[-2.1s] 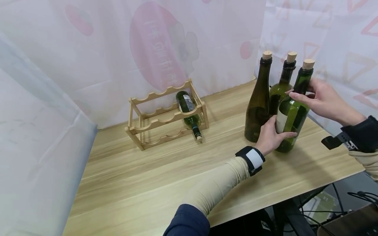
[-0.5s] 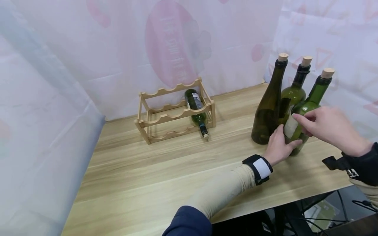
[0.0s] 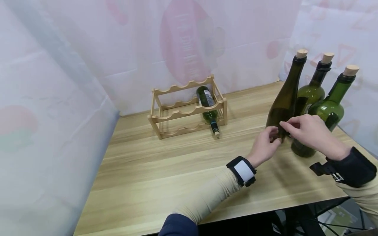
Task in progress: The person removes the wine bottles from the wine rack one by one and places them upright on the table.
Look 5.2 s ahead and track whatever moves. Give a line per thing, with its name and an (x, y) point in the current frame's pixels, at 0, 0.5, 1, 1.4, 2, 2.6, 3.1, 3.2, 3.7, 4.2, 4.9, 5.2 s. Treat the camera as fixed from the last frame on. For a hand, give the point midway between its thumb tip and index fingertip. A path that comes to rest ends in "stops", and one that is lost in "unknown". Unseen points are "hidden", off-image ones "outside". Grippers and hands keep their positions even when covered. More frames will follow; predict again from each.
green wine bottle with teal neck band: (208, 108) (208, 108) (208, 108) (208, 108) (208, 108) (207, 107) (208, 107) (208, 107) (208, 108) (208, 110) (212, 119) (213, 120)
left hand: (273, 133) (243, 131) (227, 131) (215, 132) (208, 129) (211, 127) (211, 126) (211, 125) (211, 127) (213, 131) (215, 142) (217, 144)
right hand: (278, 127) (252, 127) (238, 126) (227, 120) (214, 108) (212, 109) (213, 108) (213, 108) (213, 110) (213, 117) (209, 121) (210, 123)

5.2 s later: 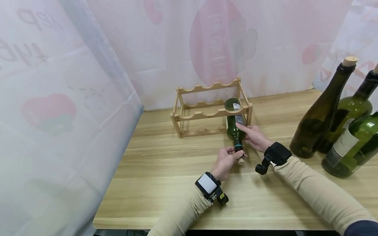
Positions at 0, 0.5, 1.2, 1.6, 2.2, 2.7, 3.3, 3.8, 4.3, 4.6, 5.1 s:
green wine bottle with teal neck band: (235, 124) (237, 127) (238, 132) (239, 136) (235, 140) (235, 141) (236, 140) stops
left hand: (238, 150) (240, 154) (241, 160) (237, 161) (231, 166) (228, 167) (227, 165) (226, 164) (219, 152) (217, 152) (218, 134)
right hand: (232, 127) (233, 130) (234, 135) (233, 135) (230, 138) (229, 139) (238, 140) (230, 145) (229, 143) (232, 142) (231, 139)

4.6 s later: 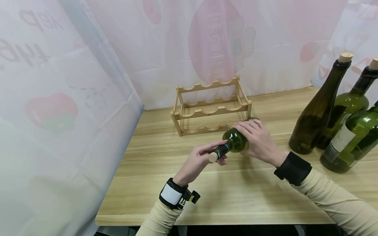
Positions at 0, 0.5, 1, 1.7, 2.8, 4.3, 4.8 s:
green wine bottle with teal neck band: (238, 138) (237, 136) (240, 136) (246, 134) (256, 132) (268, 133) (271, 133)
left hand: (217, 149) (217, 131) (213, 115) (219, 112) (231, 110) (245, 109) (248, 110)
right hand: (231, 139) (230, 136) (229, 135) (235, 133) (244, 131) (255, 130) (258, 130)

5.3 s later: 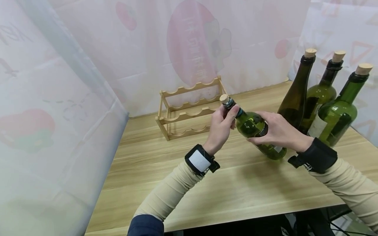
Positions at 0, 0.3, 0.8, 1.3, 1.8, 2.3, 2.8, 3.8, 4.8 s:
green wine bottle with teal neck band: (256, 129) (260, 129) (266, 129) (270, 129) (275, 128) (279, 127) (287, 126) (299, 124) (304, 125)
left hand: (233, 109) (237, 108) (243, 108) (247, 107) (253, 105) (261, 104) (273, 101) (301, 95) (315, 96)
right hand: (245, 128) (249, 128) (254, 128) (257, 128) (262, 127) (267, 126) (274, 126) (295, 128) (303, 133)

